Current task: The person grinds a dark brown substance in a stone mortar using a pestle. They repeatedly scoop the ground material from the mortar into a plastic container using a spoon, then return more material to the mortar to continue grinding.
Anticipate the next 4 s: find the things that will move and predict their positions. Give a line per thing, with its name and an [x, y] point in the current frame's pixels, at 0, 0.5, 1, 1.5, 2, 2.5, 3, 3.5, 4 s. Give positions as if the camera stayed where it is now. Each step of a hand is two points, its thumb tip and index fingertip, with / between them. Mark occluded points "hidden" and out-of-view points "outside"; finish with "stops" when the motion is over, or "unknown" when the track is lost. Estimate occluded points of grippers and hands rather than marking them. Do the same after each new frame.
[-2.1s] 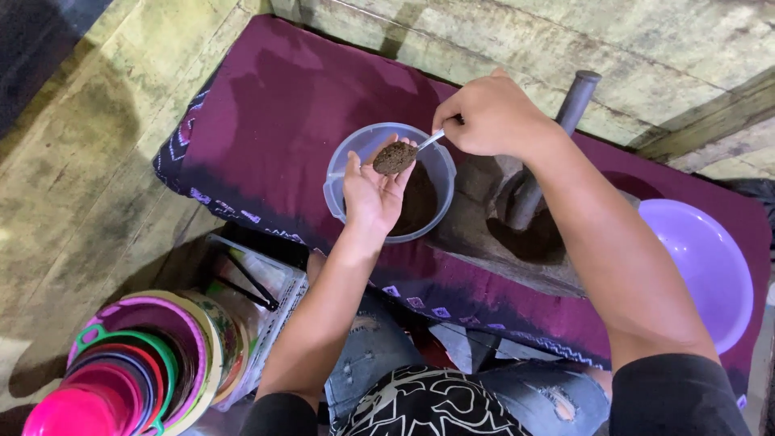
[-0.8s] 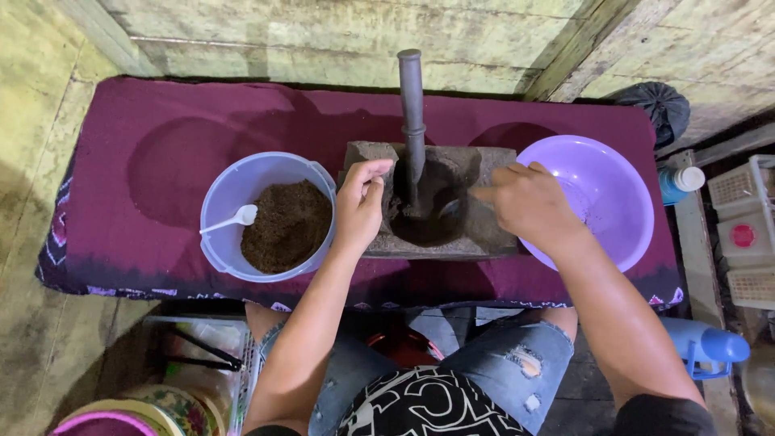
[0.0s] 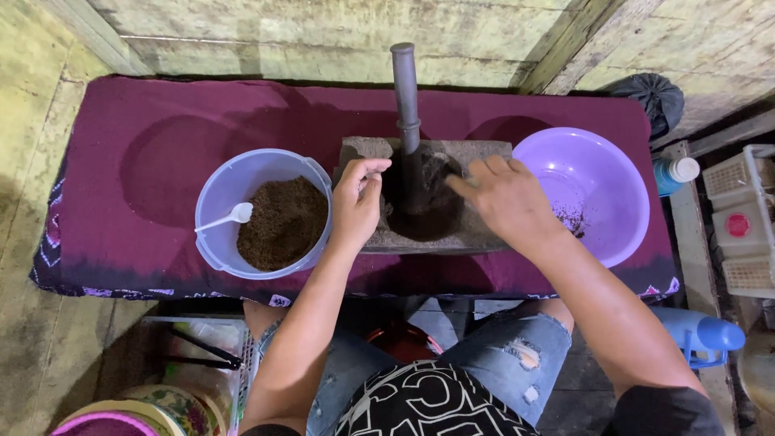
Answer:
metal spoon: [443, 176] [413, 187] [434, 186] [352, 183] [315, 206] [284, 224] [248, 184] [274, 176] [424, 186]
left hand: [374, 178]/[390, 163] [377, 176]/[391, 165] [371, 179]/[387, 166] [243, 197]/[267, 179] [188, 210]/[212, 201] [196, 209]/[213, 196] [189, 204]/[221, 176] [202, 195]/[248, 163] [366, 156]/[387, 149]
right hand: [473, 181]/[459, 183] [444, 190]/[426, 190] [483, 186]/[455, 184] [397, 176]/[386, 176] [281, 216]/[290, 225] [289, 206]/[295, 215] [256, 158]/[261, 174] [288, 150]/[287, 166] [449, 179]/[444, 183]

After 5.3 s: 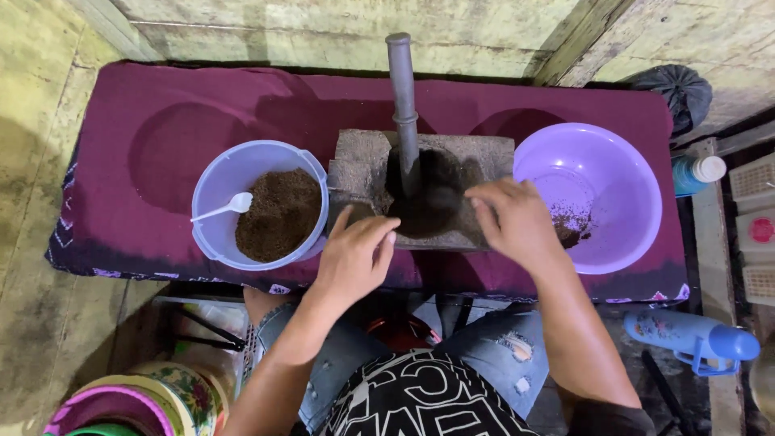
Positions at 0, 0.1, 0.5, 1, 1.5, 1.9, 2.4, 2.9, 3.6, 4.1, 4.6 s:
metal spoon: [455, 193] [456, 171] [447, 213] [483, 199] [489, 191] [495, 202] [489, 199] [451, 161] [423, 211] [435, 185] [347, 182]
left hand: [392, 235]/[401, 222] [394, 210]/[404, 202] [394, 196]/[402, 190] [397, 198]/[402, 196] [398, 200]/[401, 196] [399, 200]/[402, 196] [396, 198]/[402, 193] [383, 194]/[394, 192] [370, 189]/[385, 188] [371, 189]/[382, 187] [250, 223]/[270, 215]
right hand: [474, 203]/[467, 196] [474, 188]/[467, 182] [464, 241]/[451, 232] [507, 223]/[497, 210] [516, 216]/[503, 207] [518, 229]/[505, 220] [517, 210]/[504, 205] [472, 180]/[458, 178] [445, 217]/[432, 216] [465, 195]/[450, 189] [397, 153]/[380, 159]

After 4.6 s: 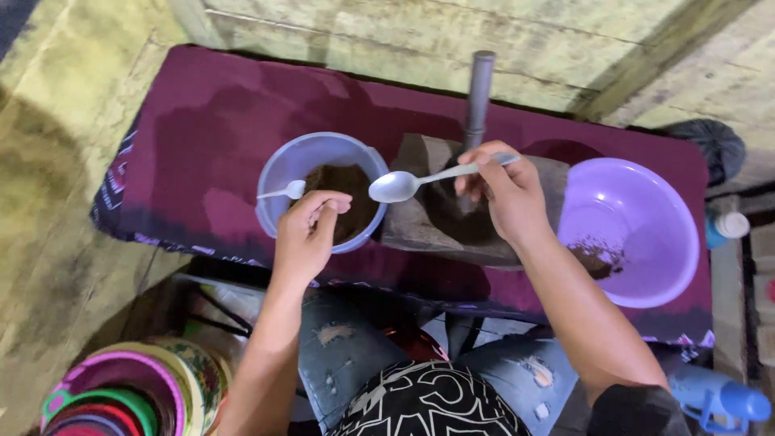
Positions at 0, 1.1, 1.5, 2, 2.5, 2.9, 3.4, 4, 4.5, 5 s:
metal spoon: [426, 179] [338, 204] [335, 157] [369, 153] [468, 182] [513, 185] [486, 194] [503, 228] [509, 213] [500, 210]
left hand: [330, 204]/[350, 200] [261, 197]/[264, 175] [262, 175]/[265, 149] [298, 167]/[337, 144] [427, 175]/[433, 149] [428, 180]/[442, 155] [432, 180]/[449, 165] [434, 181]/[453, 172] stops
right hand: [479, 159]/[463, 162] [349, 177]/[345, 193] [364, 119]/[347, 133] [407, 116]/[386, 130] [486, 203]/[478, 205] [535, 198]/[523, 193] [502, 217]/[490, 210] [521, 232]/[507, 229] [520, 227]/[513, 226] [517, 216]/[509, 215]

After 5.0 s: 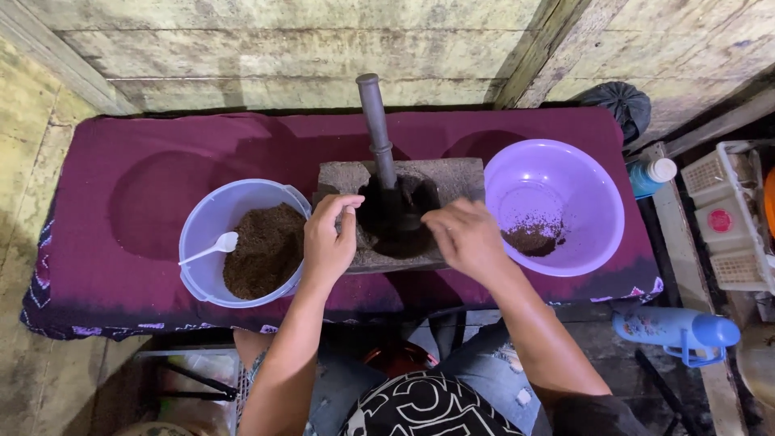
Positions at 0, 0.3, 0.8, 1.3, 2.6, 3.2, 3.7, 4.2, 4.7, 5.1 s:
metal spoon: [415, 220] [414, 224] [413, 231] [411, 238] [259, 247] [253, 247] [244, 283] [258, 250] [271, 218] [269, 179]
small white plastic spoon: [213, 249] [213, 249] [213, 249] [213, 249] [213, 249] [211, 247] [214, 241] [210, 239] [209, 241] [226, 224]
left hand: [348, 206]/[364, 198] [349, 207]/[365, 199] [349, 207]/[365, 199] [346, 207]/[362, 200] [170, 285]/[149, 268] [180, 258]/[170, 265] [179, 239]/[169, 239] [179, 240]/[168, 240] [177, 241]/[166, 240] [200, 222]/[191, 226]
right hand: [432, 222]/[425, 223] [438, 220]/[431, 222] [411, 227]/[402, 230] [424, 237]/[419, 241] [286, 235]/[280, 242] [273, 236]/[280, 246] [246, 267]/[263, 277] [248, 250]/[276, 249] [279, 206]/[291, 209] [292, 178]/[305, 187]

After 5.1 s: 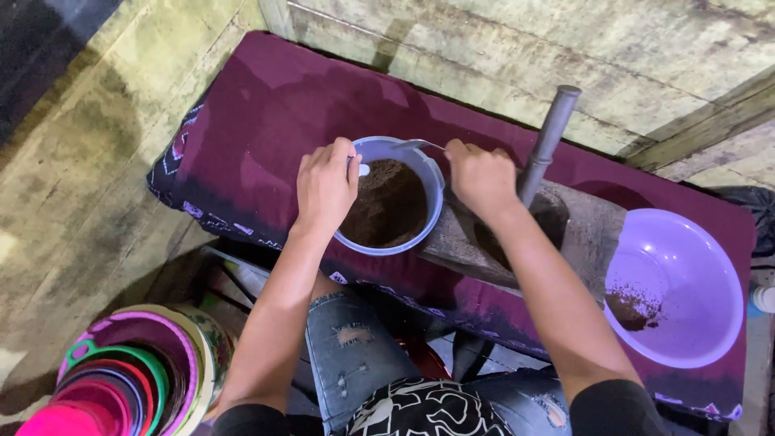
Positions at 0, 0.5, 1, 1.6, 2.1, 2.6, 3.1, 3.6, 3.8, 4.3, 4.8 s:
metal spoon: [427, 144] [422, 150] [427, 152] [407, 169] [413, 178] [397, 169] [403, 168] [408, 166] hidden hidden hidden
small white plastic spoon: [361, 168] [369, 159] [376, 200] [356, 166] [360, 155] [362, 154] [359, 168] [366, 159] [367, 166] [369, 181] [362, 205]
left hand: [358, 158]/[351, 158] [367, 148]/[373, 150] [375, 196]/[387, 201] [351, 161]/[359, 168] [363, 156]/[356, 167] [363, 157]/[360, 159] [360, 159]/[360, 160] [359, 159]/[366, 163] [370, 179]/[373, 185] [364, 174]/[372, 181] [368, 189]/[360, 194]
right hand: [450, 152]/[456, 164] [433, 160]/[438, 169] [441, 161]/[441, 163] [423, 168]/[423, 161] [417, 153]/[421, 149] [389, 153]/[400, 152] [408, 173]/[406, 175] [414, 168]/[417, 172] [414, 168]/[419, 174] stops

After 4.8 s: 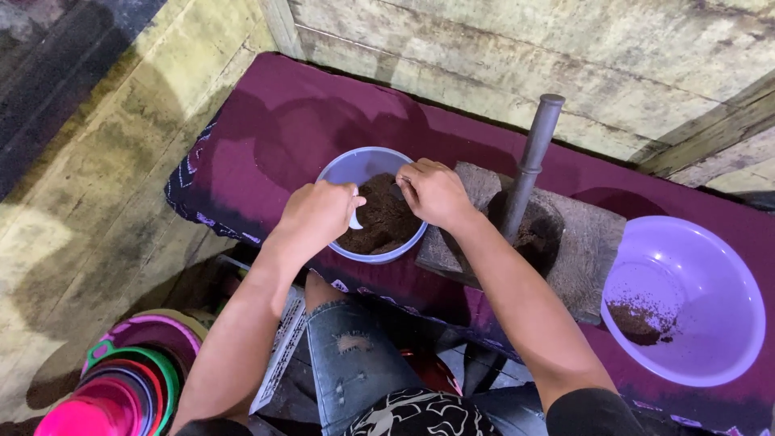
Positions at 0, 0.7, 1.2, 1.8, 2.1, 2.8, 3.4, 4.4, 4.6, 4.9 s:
metal spoon: hidden [398, 184] hidden hidden hidden hidden [392, 226] [390, 202] [387, 208] hidden
small white plastic spoon: [354, 217] [365, 200] [378, 199] [346, 188] [346, 195] [345, 210] [355, 215] [357, 210] [358, 205] hidden
left hand: [353, 202]/[347, 207] [369, 187]/[362, 191] [380, 181]/[376, 185] [346, 181]/[342, 177] [344, 195]/[338, 199] [342, 204]/[340, 204] [356, 213]/[352, 215] [357, 212]/[353, 214] [358, 204]/[354, 206] [340, 175]/[336, 163]
right hand: [400, 182]/[409, 189] [402, 182]/[409, 188] [403, 179]/[406, 183] [402, 187]/[402, 193] [391, 181]/[392, 193] [400, 184]/[404, 193] [386, 206]/[393, 214] [386, 205]/[395, 214] [386, 192]/[387, 205] [390, 176]/[390, 180]

